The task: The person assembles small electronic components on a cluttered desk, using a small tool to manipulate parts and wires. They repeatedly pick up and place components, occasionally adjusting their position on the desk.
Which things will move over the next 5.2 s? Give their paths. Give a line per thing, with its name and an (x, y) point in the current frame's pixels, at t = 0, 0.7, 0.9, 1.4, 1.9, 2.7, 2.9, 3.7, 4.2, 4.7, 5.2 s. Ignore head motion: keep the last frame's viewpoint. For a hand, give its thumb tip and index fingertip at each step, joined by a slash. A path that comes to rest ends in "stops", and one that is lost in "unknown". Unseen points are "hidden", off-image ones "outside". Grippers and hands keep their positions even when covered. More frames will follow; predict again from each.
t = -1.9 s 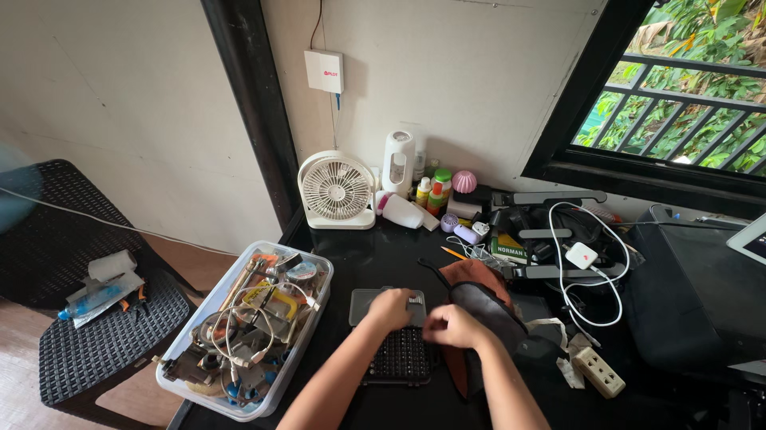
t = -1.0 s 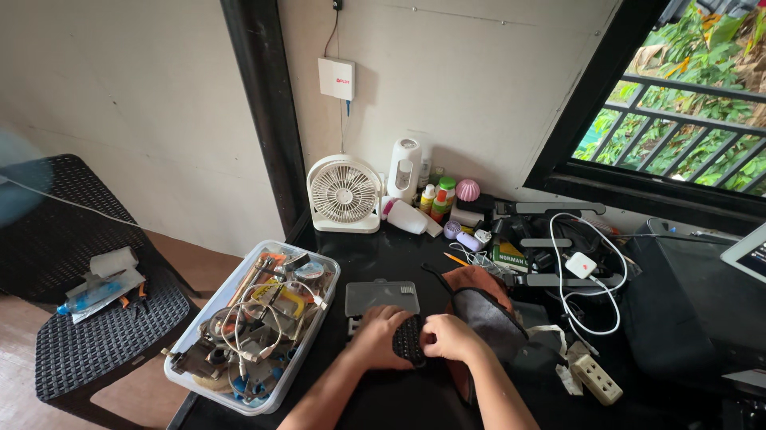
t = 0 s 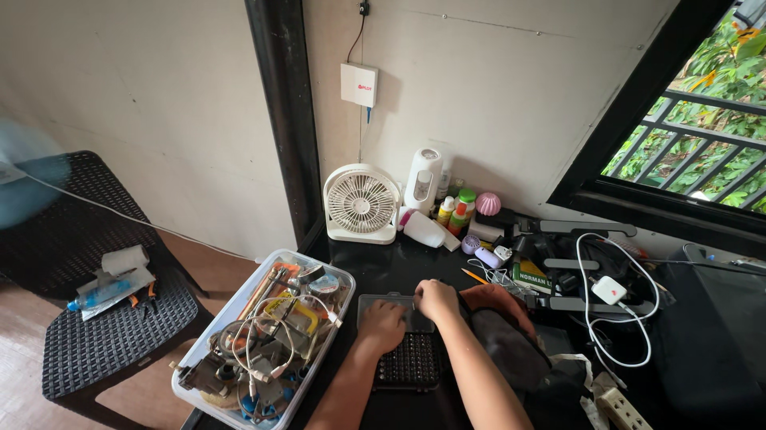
left hand: (401, 321)/(404, 307) (399, 320)/(404, 309) (405, 321)/(412, 307) (422, 328)/(421, 312) (418, 324)/(416, 312) (421, 321)/(420, 312) (410, 313)/(411, 301) (409, 312)/(407, 298) (413, 309)/(410, 303) (422, 312)/(414, 292) (416, 321)/(411, 300)
right hand: (417, 297)/(420, 295) (418, 310)/(419, 305) (428, 348)/(428, 341) (446, 371)/(438, 367) (445, 374)/(442, 370) (426, 316)/(430, 312) (429, 308)/(430, 303) (434, 315)/(434, 310) (433, 316)/(433, 312) (442, 367)/(440, 359) (438, 378)/(443, 374)

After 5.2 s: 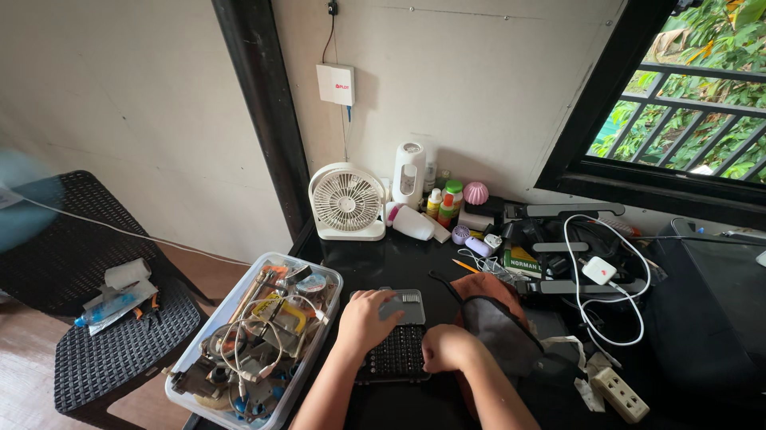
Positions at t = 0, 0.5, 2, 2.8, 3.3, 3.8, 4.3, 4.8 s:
left hand: (399, 314)/(393, 294) (417, 359)/(426, 320) (396, 304)/(401, 287) (398, 302)/(400, 286) (401, 300)/(410, 292) (406, 307)/(416, 299) stops
right hand: (429, 368)/(434, 365) (433, 361)/(431, 351) (421, 307)/(423, 301) (420, 306)/(421, 297) (423, 309)/(419, 298) (430, 305)/(422, 297) (423, 311)/(420, 303) (421, 310)/(421, 301)

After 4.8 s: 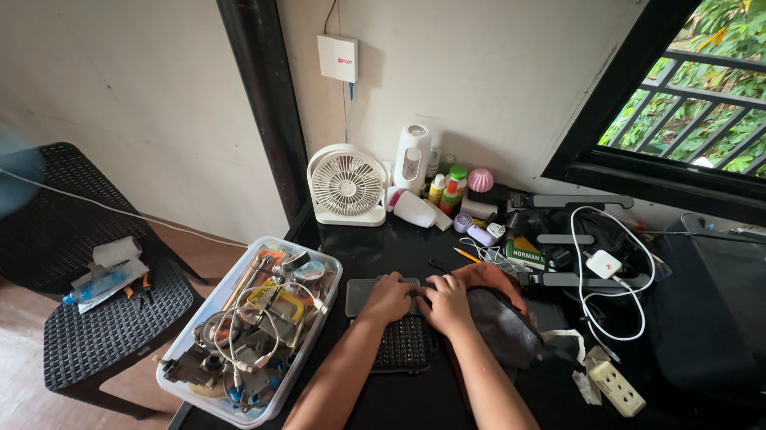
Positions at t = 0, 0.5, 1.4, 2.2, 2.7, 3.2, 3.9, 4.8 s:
brown and gray fabric pouch: (498, 312) (498, 312) (498, 312) (497, 319) (498, 320) (469, 319) (471, 319) (476, 315)
left hand: (406, 296)/(413, 288) (404, 293)/(411, 278) (405, 297)/(411, 283) (415, 289)/(414, 285) (413, 285)/(412, 284) (417, 283)/(415, 278) (420, 300)/(420, 297) (414, 294)/(414, 288)
right hand: (420, 299)/(420, 290) (420, 297)/(422, 291) (427, 295)/(424, 291) (439, 270)/(445, 263) (459, 275)/(467, 280) (437, 272)/(431, 268) (431, 283)/(424, 277) (422, 288)/(420, 282)

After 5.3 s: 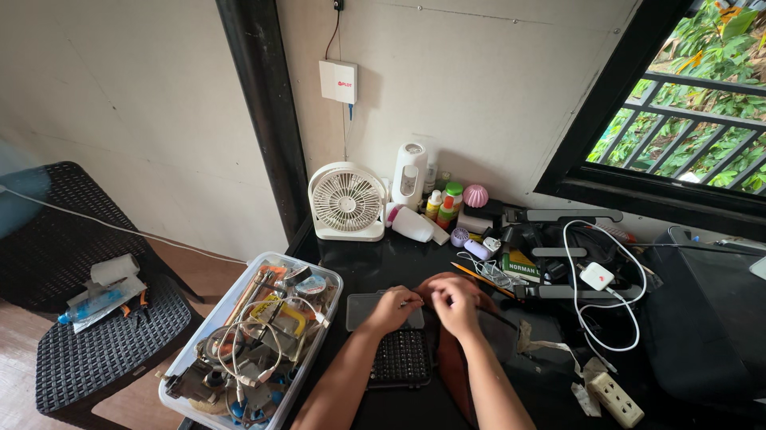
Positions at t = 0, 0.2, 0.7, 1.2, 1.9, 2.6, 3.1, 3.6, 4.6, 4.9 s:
left hand: (420, 304)/(420, 300) (420, 307)/(420, 301) (404, 294)/(407, 289) (407, 299)/(408, 294) (407, 300)/(408, 296) (399, 308)/(412, 298) (401, 306)/(411, 297) (409, 301)/(410, 297) (411, 294)/(411, 285) (410, 298)/(410, 286)
right hand: (436, 292)/(434, 285) (423, 301)/(424, 298) (423, 331)/(423, 327) (426, 328)/(426, 324) (425, 333)/(425, 326) (422, 300)/(419, 295) (413, 312)/(418, 303) (421, 297)/(423, 296) (437, 295)/(440, 293) (432, 288)/(435, 284)

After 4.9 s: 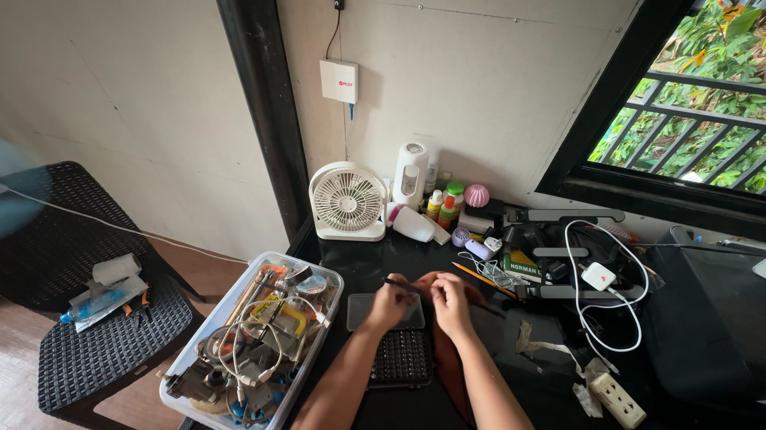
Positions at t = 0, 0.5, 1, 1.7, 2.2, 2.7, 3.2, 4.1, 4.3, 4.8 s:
right hand: (433, 289)/(436, 284) (424, 297)/(424, 291) (445, 287)/(448, 277) (424, 335)/(428, 330) (426, 337)/(430, 333) (425, 340)/(432, 322) (424, 298)/(423, 294) (417, 311)/(418, 301) (418, 310)/(417, 304) (418, 304)/(420, 299)

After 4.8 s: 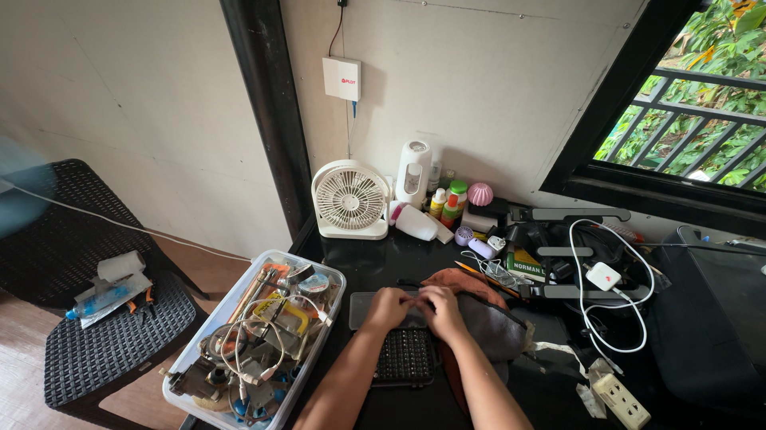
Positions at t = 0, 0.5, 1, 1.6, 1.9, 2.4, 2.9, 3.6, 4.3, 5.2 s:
small silver screwdriver bit: hidden hidden hidden hidden (421, 292) (426, 337) (424, 340) (424, 343) (423, 343) hidden
left hand: (414, 303)/(413, 299) (413, 297)/(411, 295) (410, 297)/(410, 293) (409, 291)/(408, 287) (416, 292)/(413, 289) (413, 285)/(410, 278) (414, 289)/(410, 279) (409, 293)/(413, 281) (406, 306)/(410, 297) (408, 307)/(405, 297)
right hand: (419, 304)/(420, 299) (441, 300)/(447, 292) (420, 303)/(425, 296) (445, 287)/(451, 285) (428, 296)/(430, 289) (430, 333)/(434, 330) (428, 339)/(433, 333) (428, 343)/(431, 337) (424, 345)/(434, 335) (434, 298)/(440, 299)

